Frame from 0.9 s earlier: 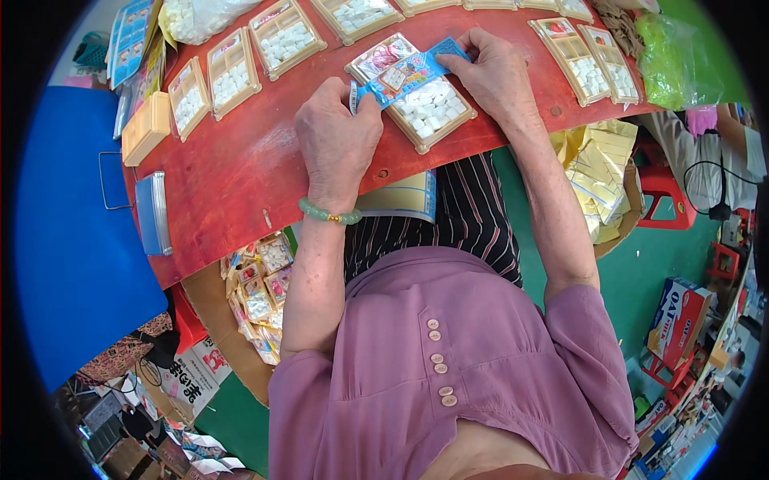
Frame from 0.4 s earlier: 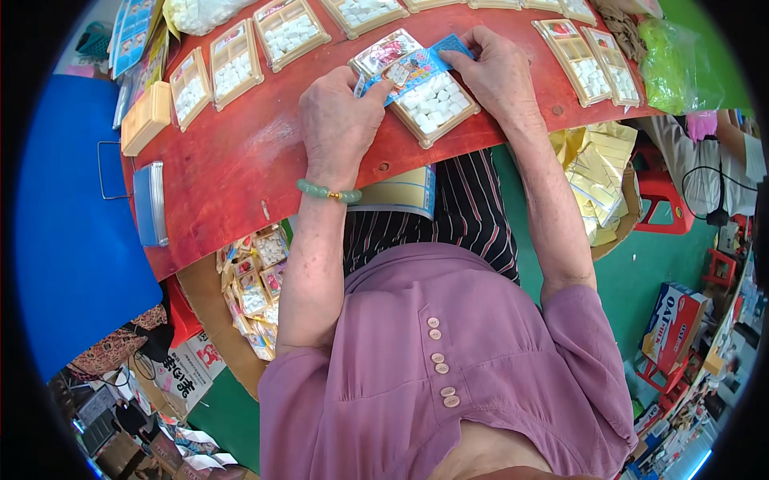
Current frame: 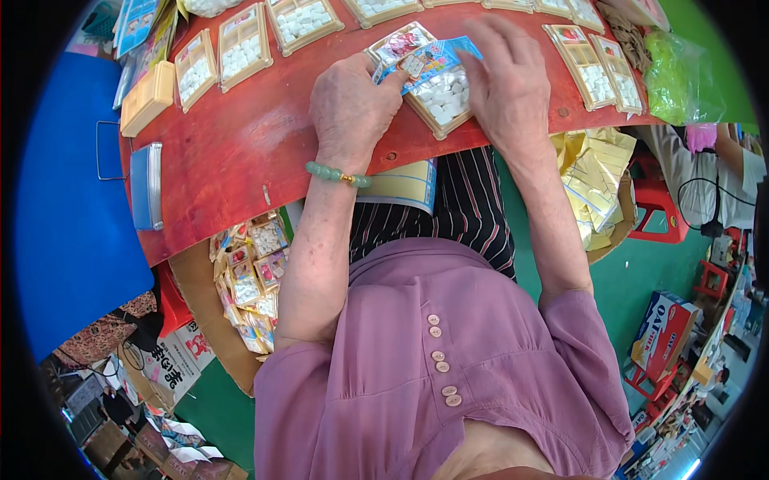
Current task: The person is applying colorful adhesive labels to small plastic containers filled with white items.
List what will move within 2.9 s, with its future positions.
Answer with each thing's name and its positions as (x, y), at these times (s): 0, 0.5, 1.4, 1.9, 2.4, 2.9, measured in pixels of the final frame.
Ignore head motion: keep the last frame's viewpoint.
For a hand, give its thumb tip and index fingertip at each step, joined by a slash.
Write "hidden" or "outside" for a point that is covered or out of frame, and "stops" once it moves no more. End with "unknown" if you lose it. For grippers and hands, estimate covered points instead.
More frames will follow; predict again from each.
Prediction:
blue adhesive label strip: (425, 62) (422, 60) (394, 139) (396, 140) (387, 163) (409, 205)
beige plastic candy box with strawberry picture: (425, 79) (424, 79) (393, 145) (389, 146) (388, 165) (413, 192)
left hand: (404, 73)/(384, 71) (407, 70)/(381, 74) (368, 185)/(369, 183) (379, 172)/(379, 154) (374, 192)/(361, 175) (402, 224)/(377, 218)
right hand: (453, 59)/(467, 30) (421, 96)/(430, 61) (412, 175)/(407, 130) (414, 182)/(404, 143) (409, 218)/(415, 164) (440, 193)/(430, 171)

